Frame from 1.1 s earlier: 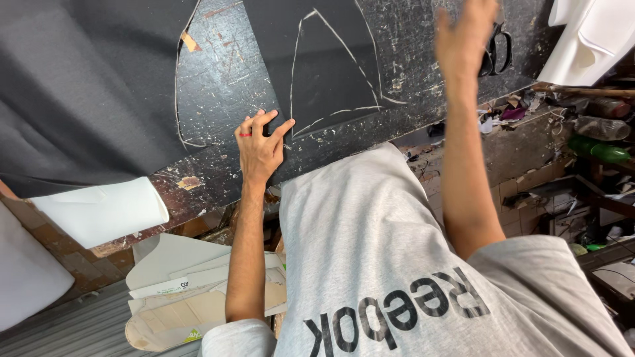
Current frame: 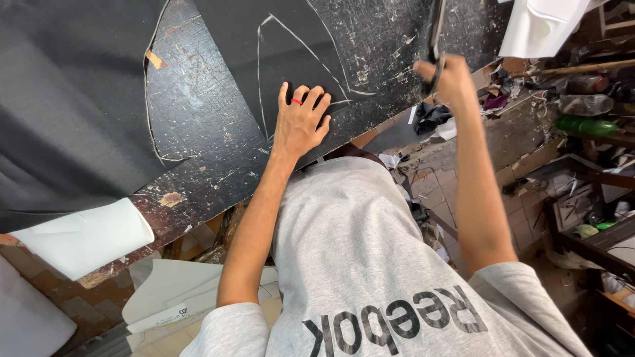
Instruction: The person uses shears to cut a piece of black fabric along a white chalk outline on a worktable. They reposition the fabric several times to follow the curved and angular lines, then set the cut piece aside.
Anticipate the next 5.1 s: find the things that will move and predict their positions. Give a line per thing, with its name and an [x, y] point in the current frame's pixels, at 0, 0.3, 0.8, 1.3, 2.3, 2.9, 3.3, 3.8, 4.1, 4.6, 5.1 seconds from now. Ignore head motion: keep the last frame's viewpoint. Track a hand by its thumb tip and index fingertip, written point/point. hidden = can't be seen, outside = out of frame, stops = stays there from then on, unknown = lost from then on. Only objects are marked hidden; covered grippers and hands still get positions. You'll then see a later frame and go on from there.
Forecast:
large black-handled shears: [435, 50] [397, 143] [370, 137] [366, 132] [366, 125] [365, 119] [363, 113] [363, 109] [359, 100] [354, 90] [350, 80]
left hand: [329, 116]/[328, 96] [330, 113]/[328, 101] [336, 115]/[329, 100] [338, 113]/[332, 105] [333, 112]/[336, 103] [336, 106]/[335, 101] stops
right hand: [413, 63]/[421, 71] [401, 160]/[406, 174] [370, 154]/[376, 167] [364, 151]/[376, 168] [371, 143]/[381, 161] [368, 139]/[384, 156] [369, 136]/[386, 151] [367, 132]/[386, 147] [363, 120]/[384, 134] [363, 110]/[381, 125] [360, 102]/[379, 116]

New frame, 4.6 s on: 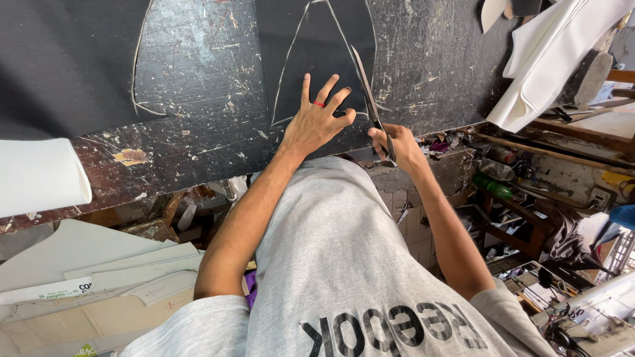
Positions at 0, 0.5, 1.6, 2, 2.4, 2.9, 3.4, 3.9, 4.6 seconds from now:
large black-handled shears: [373, 109] [373, 97] [375, 89] [362, 65] [360, 61] [385, 42] outside outside outside
chalk-outlined triangular black fabric piece: [319, 67] [320, 66] [319, 66] [318, 65] [318, 65] [324, 62] [326, 52] stops
left hand: [350, 119]/[352, 111] [348, 116]/[355, 110] [353, 116]/[355, 109] [350, 116]/[354, 108] [352, 117]/[353, 109] [350, 121]/[353, 111] [358, 109]/[360, 99] stops
right hand: [370, 128]/[378, 147] [369, 120]/[378, 138] [379, 110]/[386, 132] [360, 88]/[373, 112] [358, 83]/[372, 106] [399, 57]/[407, 79] outside outside outside

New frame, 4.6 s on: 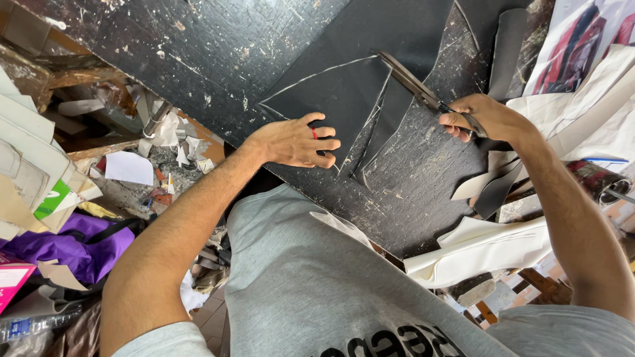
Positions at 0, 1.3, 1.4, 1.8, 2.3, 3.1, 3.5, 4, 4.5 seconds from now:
large black-handled shears: [427, 95] [457, 46] [455, 45] [458, 44] [452, 42] [426, 44] [403, 49] [395, 49] [378, 53]
left hand: [322, 163]/[330, 158] [330, 162]/[332, 158] [329, 164]/[332, 157] [329, 154]/[332, 154] [332, 157]/[334, 155] [335, 160]/[333, 156] [334, 162]/[335, 155] [334, 161]/[342, 153] [336, 161]/[346, 154]
right hand: [438, 120]/[453, 133] [483, 65]/[506, 55] [484, 65]/[511, 52] [481, 67]/[512, 51] [480, 65]/[496, 51] [460, 64]/[470, 39] [435, 70]/[445, 42] [429, 71]/[439, 36] [412, 73]/[424, 38]

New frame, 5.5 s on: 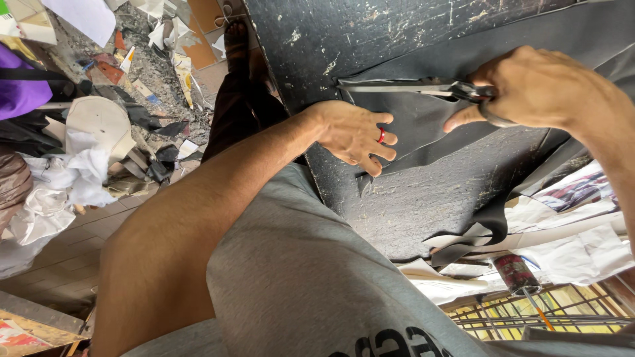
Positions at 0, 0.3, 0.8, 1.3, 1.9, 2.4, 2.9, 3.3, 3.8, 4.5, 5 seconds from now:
large black-handled shears: [432, 88] [426, 91] [391, 194] [297, 225] [268, 244] [260, 256] [274, 247] [275, 221] [256, 201] [280, 196] [293, 188]
chalk-outlined triangular black fabric piece: [402, 115] [401, 116] [386, 107] [334, 110] [348, 123] [316, 123] [348, 116] [362, 92] [347, 74] [346, 80] [345, 74]
left hand: [358, 165]/[375, 166] [358, 163]/[374, 165] [340, 158]/[356, 163] [275, 143]/[291, 147] [322, 174]/[331, 169] [330, 120]/[352, 141] [371, 96]/[413, 91] [327, 128]/[355, 126] [304, 137]/[323, 136] [311, 143]/[320, 138] [308, 141]/[323, 137]
right hand: [458, 124]/[487, 100] [459, 130]/[483, 117] [367, 202]/[348, 213] [281, 226]/[258, 223] [255, 241]/[232, 234] [248, 252]/[230, 244] [260, 245]/[237, 240] [258, 223]/[232, 223] [233, 219]/[221, 226] [260, 218]/[241, 228] [276, 210]/[255, 217]

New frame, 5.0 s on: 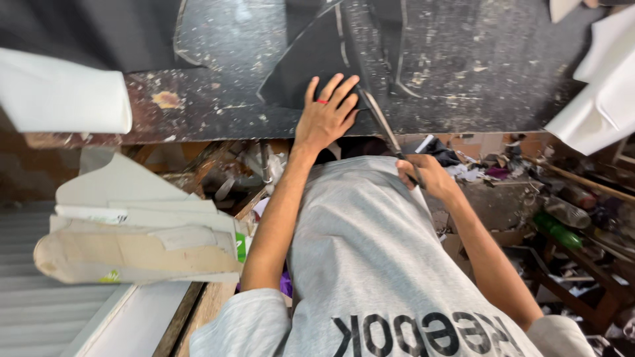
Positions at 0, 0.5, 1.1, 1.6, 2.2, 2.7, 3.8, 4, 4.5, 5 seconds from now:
large black-handled shears: [391, 139] [394, 141] [395, 139] [390, 137] [380, 128] [369, 121] [347, 111] [351, 116] [338, 100] [326, 93]
chalk-outlined triangular black fabric piece: [312, 67] [311, 68] [313, 68] [313, 69] [314, 69] [310, 69] [290, 66] [287, 66] [283, 62] [281, 62]
left hand: [355, 112]/[353, 99] [359, 113]/[354, 97] [357, 112]/[357, 102] [348, 112]/[359, 106] [347, 113]/[356, 107] [344, 113]/[350, 105] [319, 93]/[314, 84] [312, 92]/[305, 83] [304, 91]/[298, 83] [302, 87]/[294, 81]
right hand: [396, 161]/[404, 180] [399, 163]/[407, 180] [396, 159]/[407, 175] [393, 160]/[404, 177] [379, 150]/[390, 168] [365, 140]/[376, 163] [341, 125]/[346, 154] [347, 134]/[349, 161] [329, 114]/[336, 143] [316, 110]/[320, 141]

